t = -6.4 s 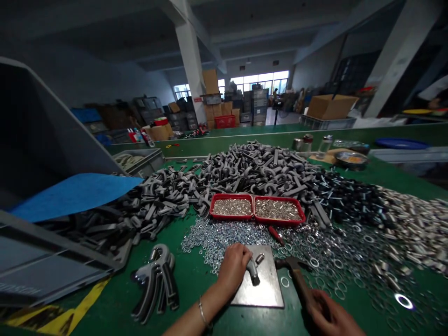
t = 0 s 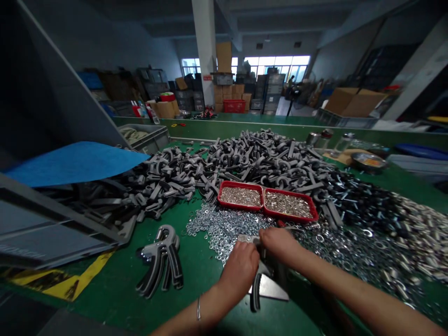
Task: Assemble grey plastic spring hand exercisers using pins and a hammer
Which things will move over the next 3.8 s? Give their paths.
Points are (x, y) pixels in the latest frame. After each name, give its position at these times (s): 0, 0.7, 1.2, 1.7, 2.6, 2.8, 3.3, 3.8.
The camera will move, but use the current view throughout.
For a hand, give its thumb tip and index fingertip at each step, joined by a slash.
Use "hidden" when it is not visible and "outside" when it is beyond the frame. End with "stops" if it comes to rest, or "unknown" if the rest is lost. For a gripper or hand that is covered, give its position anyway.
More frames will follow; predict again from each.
claw hammer with wooden handle: (281, 272) (296, 248) (307, 264) (316, 276) stops
grey spring hand exerciser: (258, 273) (262, 264) (264, 263) (258, 261) (257, 261) (257, 261) (261, 267) (264, 268)
left hand: (256, 257)/(257, 260) (258, 283)/(264, 258) (261, 276)/(266, 254) (250, 259)/(253, 239) (240, 193)/(240, 194) (241, 192)/(238, 189) (256, 257)/(253, 258) (258, 260)/(256, 261)
right hand: (265, 241)/(264, 243) (304, 261)/(310, 265) (314, 278)/(308, 281) (287, 232)/(288, 234) (276, 208)/(276, 211) (252, 198)/(255, 201) (250, 191)/(251, 190) (275, 247)/(277, 249)

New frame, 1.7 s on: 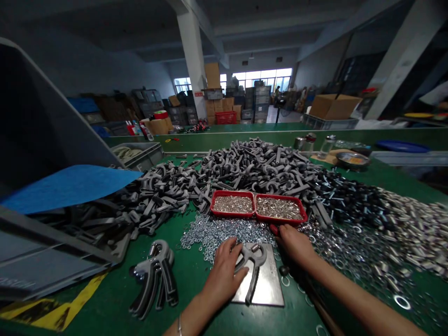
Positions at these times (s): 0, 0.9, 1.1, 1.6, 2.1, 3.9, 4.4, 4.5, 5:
claw hammer with wooden handle: (312, 295) (312, 295) (312, 295) (312, 295) (312, 295) (282, 265) (288, 270) (291, 269) (294, 272)
grey spring hand exerciser: (251, 267) (249, 267) (249, 267) (254, 272) (255, 273) (250, 276) (251, 274) stops
left hand: (243, 265)/(244, 245) (230, 201)/(230, 202) (232, 200)/(229, 196) (248, 263)/(246, 265) (250, 265)/(249, 267) (238, 221)/(241, 219) (244, 244)/(247, 249) (246, 243)/(248, 248) (248, 248)/(250, 253)
right hand: (278, 234)/(280, 236) (265, 212)/(265, 215) (242, 205)/(245, 207) (240, 198)/(242, 197) (263, 251)/(266, 253) (284, 287)/(280, 286) (292, 283)/(286, 280) (295, 289)/(290, 283) (297, 282)/(288, 281)

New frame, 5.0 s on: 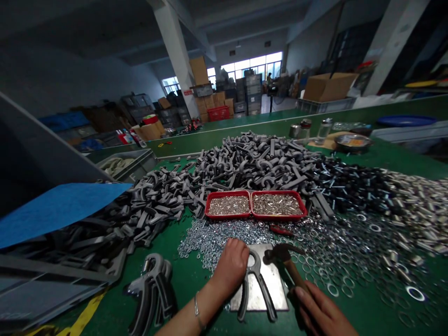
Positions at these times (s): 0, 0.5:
claw hammer with wooden handle: (295, 275) (260, 257)
left hand: (246, 252)/(248, 257) (236, 278)/(242, 271)
right hand: (298, 286)/(289, 285) (268, 262)/(273, 270)

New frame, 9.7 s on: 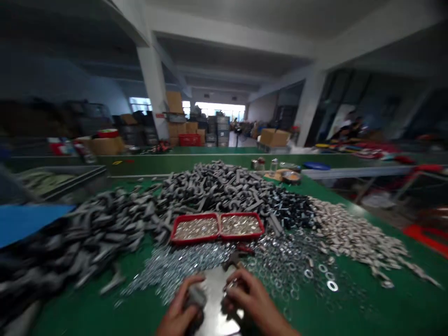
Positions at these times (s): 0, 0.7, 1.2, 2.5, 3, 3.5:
grey exerciser handle with spring: (197, 299) (221, 331) (204, 306) (215, 302) (183, 293) outside
left hand: (202, 309)/(205, 285) outside/(228, 316) (209, 293)/(213, 304) (218, 288)/(221, 286) (188, 283)/(192, 286) (183, 324)/(188, 330)
right hand: (227, 289)/(228, 285) (220, 310)/(220, 310) (273, 293)/(272, 300) (217, 294)/(213, 296) outside outside

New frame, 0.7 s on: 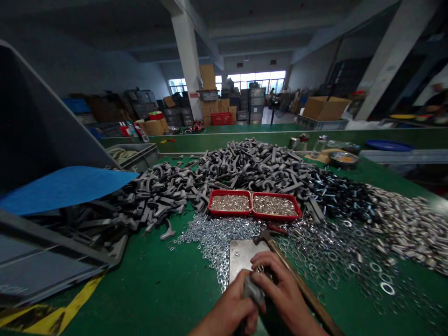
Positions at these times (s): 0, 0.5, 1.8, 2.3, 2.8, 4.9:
grey exerciser handle with spring: (254, 291) (238, 267) (248, 267) (221, 252) (216, 283) (247, 252)
thin metal ring: hidden hidden (239, 324) (239, 324) (240, 313) hidden
left hand: (263, 305)/(260, 282) (243, 258)/(246, 267) (251, 256)/(254, 255) (225, 246)/(228, 248) (221, 275)/(224, 281) (250, 238)/(253, 244)
right hand: (254, 275)/(253, 275) (307, 276)/(305, 281) (251, 261)/(246, 261) (256, 335)/(246, 332) (250, 320)/(244, 319) (324, 213)/(323, 210)

